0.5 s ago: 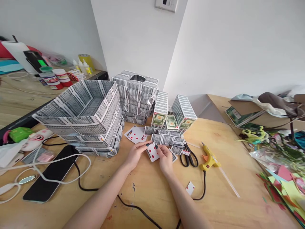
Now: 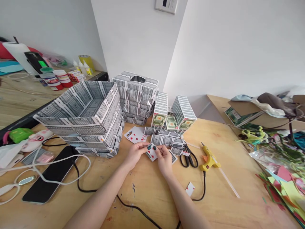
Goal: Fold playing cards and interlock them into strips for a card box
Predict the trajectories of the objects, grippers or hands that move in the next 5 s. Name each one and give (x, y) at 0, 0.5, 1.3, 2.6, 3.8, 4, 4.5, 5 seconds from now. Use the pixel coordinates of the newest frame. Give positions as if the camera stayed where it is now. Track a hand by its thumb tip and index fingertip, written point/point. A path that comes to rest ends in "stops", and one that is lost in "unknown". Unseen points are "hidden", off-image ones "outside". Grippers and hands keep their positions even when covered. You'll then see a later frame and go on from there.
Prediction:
left hand: (149, 148)/(151, 144) (148, 149)/(148, 146) (152, 152)/(152, 147) (145, 149)/(146, 149) (146, 146)/(147, 149) (149, 146)/(147, 151) (147, 148)/(145, 152) (147, 146)/(145, 153)

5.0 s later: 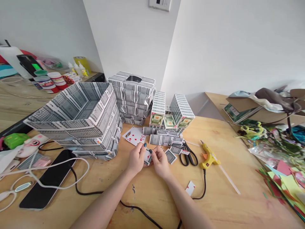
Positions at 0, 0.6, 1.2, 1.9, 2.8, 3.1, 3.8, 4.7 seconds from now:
folded playing card: (148, 157) (149, 157) (150, 157) (150, 157) (151, 148) stops
left hand: (146, 147)/(144, 153) (146, 149)/(145, 155) (147, 151)/(147, 155) (146, 150)/(146, 154) (146, 148)/(149, 146) (148, 150)/(151, 147) (148, 151)/(152, 145) (145, 150)/(149, 144)
right hand: (151, 151)/(152, 155) (152, 151)/(154, 156) (151, 152)/(151, 155) (151, 153)/(150, 153) (157, 150)/(153, 147) (156, 149)/(153, 148) (156, 151)/(153, 148) (155, 149)/(156, 146)

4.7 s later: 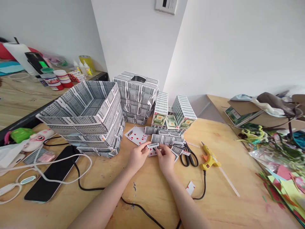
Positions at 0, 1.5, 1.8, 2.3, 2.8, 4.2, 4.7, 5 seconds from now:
folded playing card: (153, 149) (153, 150) (159, 146) (160, 145) (155, 148) (156, 151) stops
folded playing card: hidden (146, 146) (146, 138) (151, 146) (153, 149) hidden hidden hidden
left hand: (147, 149)/(150, 143) (145, 144)/(146, 140) (142, 142)/(141, 140) (154, 155)/(153, 157) (151, 155)/(151, 157) (155, 158)/(156, 142) stops
right hand: (157, 148)/(157, 145) (156, 148)/(151, 148) (163, 146)/(159, 144) (163, 145)/(160, 142) (156, 147)/(156, 142) (156, 149)/(157, 148) (156, 151)/(158, 148) (156, 150)/(159, 143)

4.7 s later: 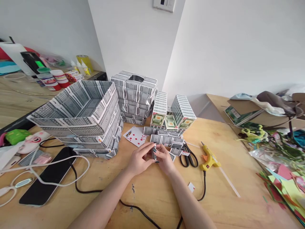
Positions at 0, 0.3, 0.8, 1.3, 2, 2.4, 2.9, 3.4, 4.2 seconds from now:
folded playing card: (154, 152) (155, 152) (154, 150) (152, 147) (150, 147) (151, 147) (151, 148) (152, 147) (150, 154)
left hand: (153, 159)/(155, 144) (154, 159)/(156, 144) (150, 149)/(152, 140) (152, 154)/(151, 139) (148, 152)/(151, 139) (146, 151)/(152, 140) (147, 152)/(154, 141) (148, 152)/(154, 140) (149, 150)/(149, 149)
right hand: (155, 152)/(156, 149) (155, 151)/(158, 144) (150, 157)/(156, 143) (155, 153)/(157, 140) (156, 147)/(154, 144) (156, 147)/(155, 146) (155, 148)/(156, 147) (158, 146)/(155, 148) (148, 158)/(149, 150)

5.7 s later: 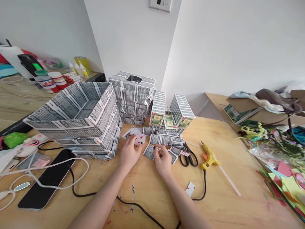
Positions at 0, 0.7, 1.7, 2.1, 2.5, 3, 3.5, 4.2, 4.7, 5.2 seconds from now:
red diamonds playing card: (140, 139) (154, 153) (155, 147) (155, 147) stops
red diamonds playing card: hidden (137, 137) (137, 138) (147, 144) (149, 144) (150, 147) stops
left hand: (140, 144)/(138, 136) (148, 155)/(155, 151) (139, 144)/(135, 134) (149, 149)/(146, 137) (151, 151)/(146, 135) (144, 145)/(143, 143) (145, 145)/(144, 148) (146, 146)/(145, 151) (145, 145)/(144, 143) (143, 145)/(146, 144)

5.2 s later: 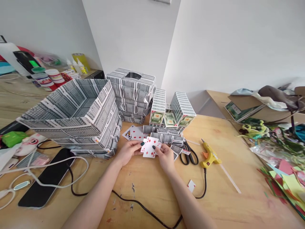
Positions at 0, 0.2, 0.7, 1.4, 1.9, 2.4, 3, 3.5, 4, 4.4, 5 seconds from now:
left hand: (143, 144)/(146, 142) (144, 145)/(146, 143) (148, 148)/(149, 146) (149, 146)/(147, 147) (147, 144)/(144, 149) (146, 145)/(142, 155) (142, 143)/(142, 151) (146, 148)/(145, 153) (148, 149)/(147, 155) (149, 150)/(148, 156) (149, 151)/(149, 156)

